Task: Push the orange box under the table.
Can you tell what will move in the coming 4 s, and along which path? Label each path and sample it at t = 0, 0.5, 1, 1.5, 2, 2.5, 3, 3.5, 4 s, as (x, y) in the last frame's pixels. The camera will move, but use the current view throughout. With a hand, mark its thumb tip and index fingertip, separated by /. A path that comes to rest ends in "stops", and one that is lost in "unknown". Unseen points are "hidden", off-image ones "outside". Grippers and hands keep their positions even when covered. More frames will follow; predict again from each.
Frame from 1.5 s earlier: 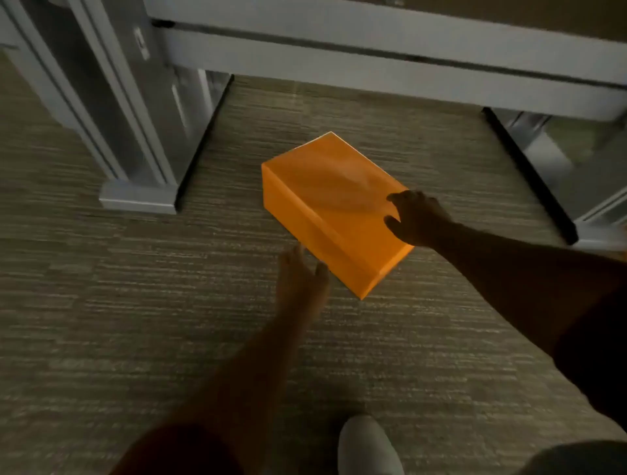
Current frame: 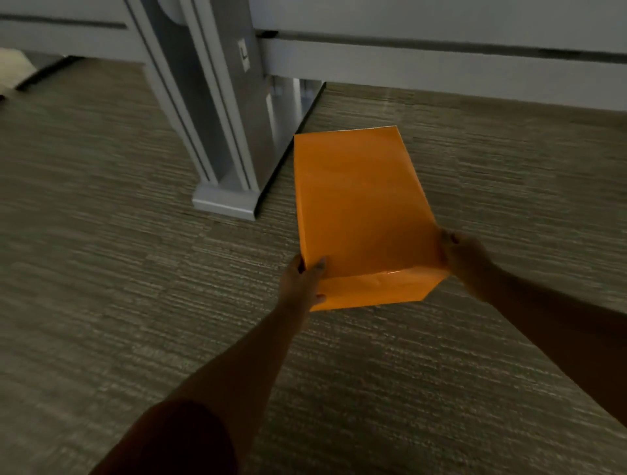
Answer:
orange box: (365, 215) (331, 227) (325, 228) (316, 225) (310, 226) (293, 218) (293, 216) (294, 209) (296, 207)
left hand: (326, 255)/(312, 251) (279, 264)/(272, 260) (303, 268)/(266, 280) (276, 265)/(253, 264) (248, 252)/(235, 257) (225, 245)/(210, 247) (259, 246)/(232, 258) (260, 233)/(239, 248) (260, 234)/(252, 252)
right hand: (442, 229)/(436, 254) (400, 250)/(393, 265) (381, 247)/(377, 257) (357, 255)/(362, 248) (350, 263)/(353, 240) (336, 255)/(343, 222) (317, 264)/(334, 242) (315, 261)/(337, 228) (321, 264)/(336, 224)

